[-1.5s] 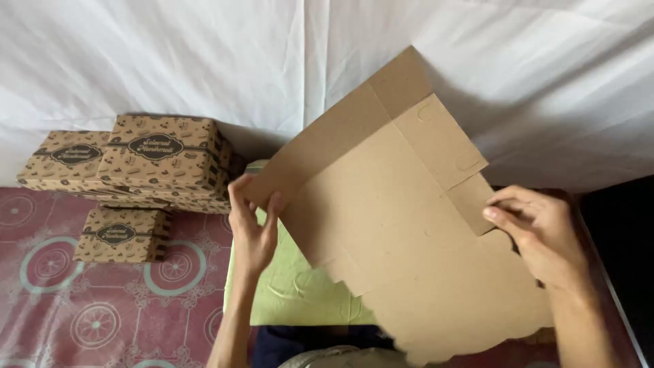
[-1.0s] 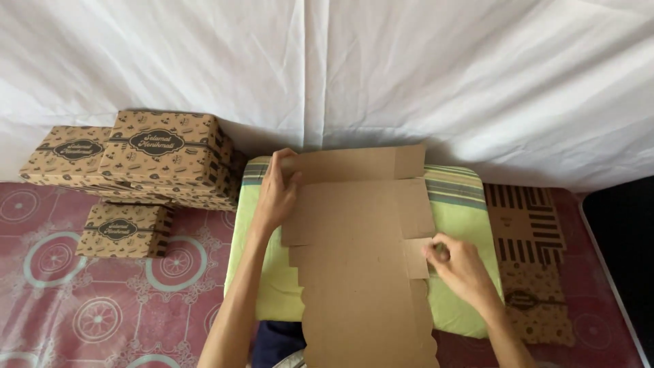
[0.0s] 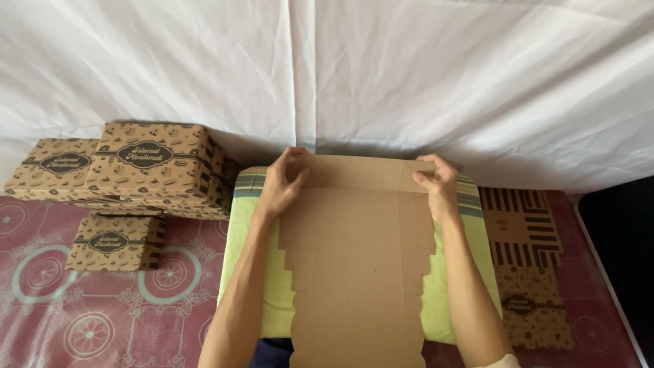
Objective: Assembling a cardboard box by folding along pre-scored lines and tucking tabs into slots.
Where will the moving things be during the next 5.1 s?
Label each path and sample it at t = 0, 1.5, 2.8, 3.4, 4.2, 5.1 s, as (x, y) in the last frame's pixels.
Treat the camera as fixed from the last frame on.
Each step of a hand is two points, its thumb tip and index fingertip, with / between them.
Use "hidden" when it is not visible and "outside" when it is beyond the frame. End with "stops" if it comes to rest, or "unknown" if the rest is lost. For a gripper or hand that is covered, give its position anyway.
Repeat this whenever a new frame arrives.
left hand: (309, 172)/(308, 155) (301, 173)/(310, 154) (306, 177)/(302, 150) (307, 164)/(306, 157) (321, 165)/(321, 150) (336, 189)/(324, 169)
right hand: (410, 174)/(414, 159) (422, 177)/(423, 160) (421, 180)/(424, 160) (420, 175)/(425, 166) (404, 174)/(406, 148) (382, 187)/(389, 168)

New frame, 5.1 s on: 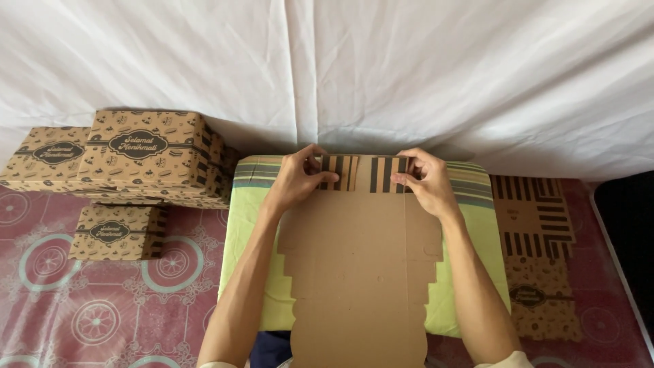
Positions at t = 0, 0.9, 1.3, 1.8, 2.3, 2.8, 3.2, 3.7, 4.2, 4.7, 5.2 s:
left hand: (338, 180)/(326, 159) (324, 181)/(322, 162) (292, 154)/(293, 124) (324, 193)/(286, 145) (318, 195)/(299, 162) (311, 199)/(322, 145) (359, 176)/(338, 142) (366, 192)/(347, 153) (363, 191)/(352, 159) (298, 260)/(275, 238) (319, 281)/(286, 239)
right hand: (387, 178)/(394, 158) (404, 187)/(396, 149) (425, 159)/(424, 133) (409, 190)/(443, 143) (412, 201)/(418, 173) (409, 198)/(414, 156) (403, 182)/(409, 143) (377, 193)/(382, 159) (370, 197)/(378, 163) (430, 264)/(442, 244) (403, 288)/(431, 251)

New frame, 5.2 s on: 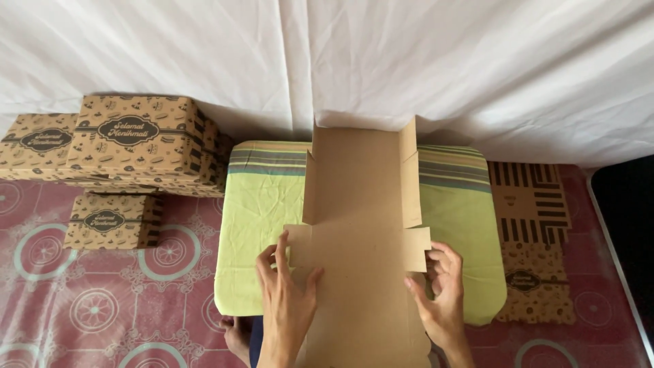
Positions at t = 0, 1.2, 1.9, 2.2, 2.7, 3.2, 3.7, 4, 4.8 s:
brown cardboard box blank with striped flaps: (360, 247) (360, 242) (359, 241) (362, 242) (363, 238) (360, 237) (361, 239) (361, 239) (381, 254)
left hand: (318, 274)/(285, 232) (330, 285)/(330, 248) (357, 288)/(348, 239) (363, 285)/(351, 240) (337, 279)/(344, 244) (353, 283)/(354, 242) (369, 292)/(354, 244) (327, 268)/(333, 237) (320, 291)/(285, 250)
right hand: (403, 281)/(433, 244) (377, 293)/(403, 240) (364, 292)/(378, 241) (364, 286)/(379, 237) (414, 303)/(422, 250) (356, 296)/(363, 246) (360, 299)/(363, 248) (391, 281)/(399, 246) (460, 304)/(464, 268)

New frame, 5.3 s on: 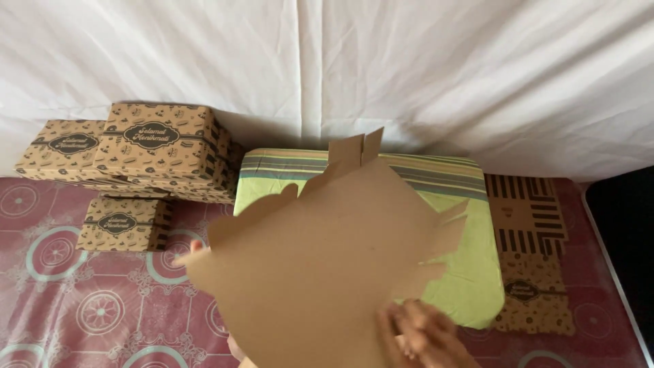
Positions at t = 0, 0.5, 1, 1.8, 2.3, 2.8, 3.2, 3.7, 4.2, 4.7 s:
brown cardboard box blank with striped flaps: (327, 261) (307, 220) (286, 201) (343, 264) (359, 257) stops
right hand: (385, 322)/(390, 323) (320, 288)/(310, 290) (367, 254)/(360, 237) (400, 253)/(385, 205) (394, 165)/(406, 156) (403, 165)/(406, 151) (406, 169)/(398, 156) (399, 166)/(390, 163) (398, 173)/(385, 154) (406, 167)/(401, 151)

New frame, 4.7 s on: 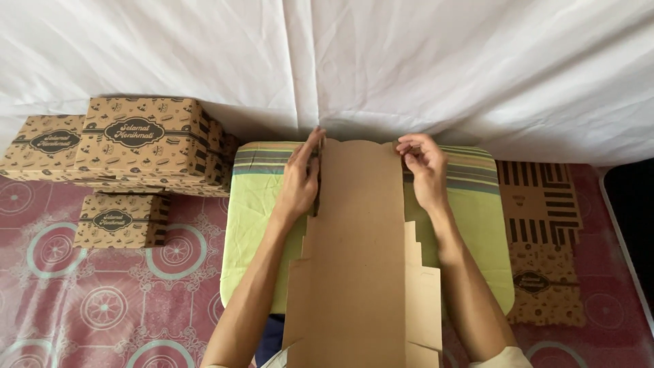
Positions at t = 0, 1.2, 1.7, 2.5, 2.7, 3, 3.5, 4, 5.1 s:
brown cardboard box blank with striped flaps: (361, 254) (360, 241) (360, 250) (505, 263) (488, 275) (452, 301) (438, 264) (396, 251) (364, 251)
left hand: (314, 161)/(322, 130) (360, 276)/(354, 238) (316, 268)/(323, 236) (311, 240)/(305, 199) (294, 228)/(279, 199) (357, 279)/(357, 230) (371, 287)/(326, 213) (313, 213)/(298, 165) (323, 165)/(327, 137)
right hand: (405, 157)/(399, 140) (361, 287)/(360, 244) (408, 282)/(409, 252) (619, 318)/(603, 320) unknown

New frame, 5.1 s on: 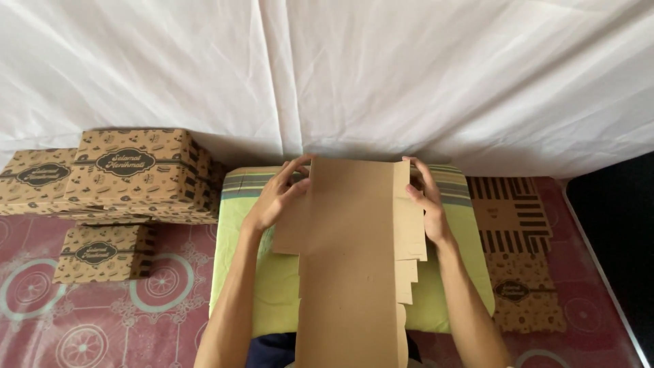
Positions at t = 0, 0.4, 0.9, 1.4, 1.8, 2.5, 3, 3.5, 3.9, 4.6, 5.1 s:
brown cardboard box blank with striped flaps: (353, 264) (353, 272) (355, 277) (353, 255) stops
left hand: (310, 182)/(314, 157) (301, 178)/(309, 186) (337, 195)/(330, 172) (318, 167)/(326, 149) (310, 169)/(324, 150) (310, 170)/(324, 160) (311, 169)/(325, 158) (312, 170)/(325, 159) (313, 171)/(326, 161) stops
right hand: (409, 185)/(407, 158) (420, 194)/(406, 192) (396, 213)/(397, 209) (384, 168)/(387, 168) (400, 163)/(393, 142) (412, 172)/(413, 154) (412, 169)/(414, 156) (405, 170)/(407, 159) (407, 164)/(410, 159) (400, 171)/(408, 160) (401, 171)/(407, 159)

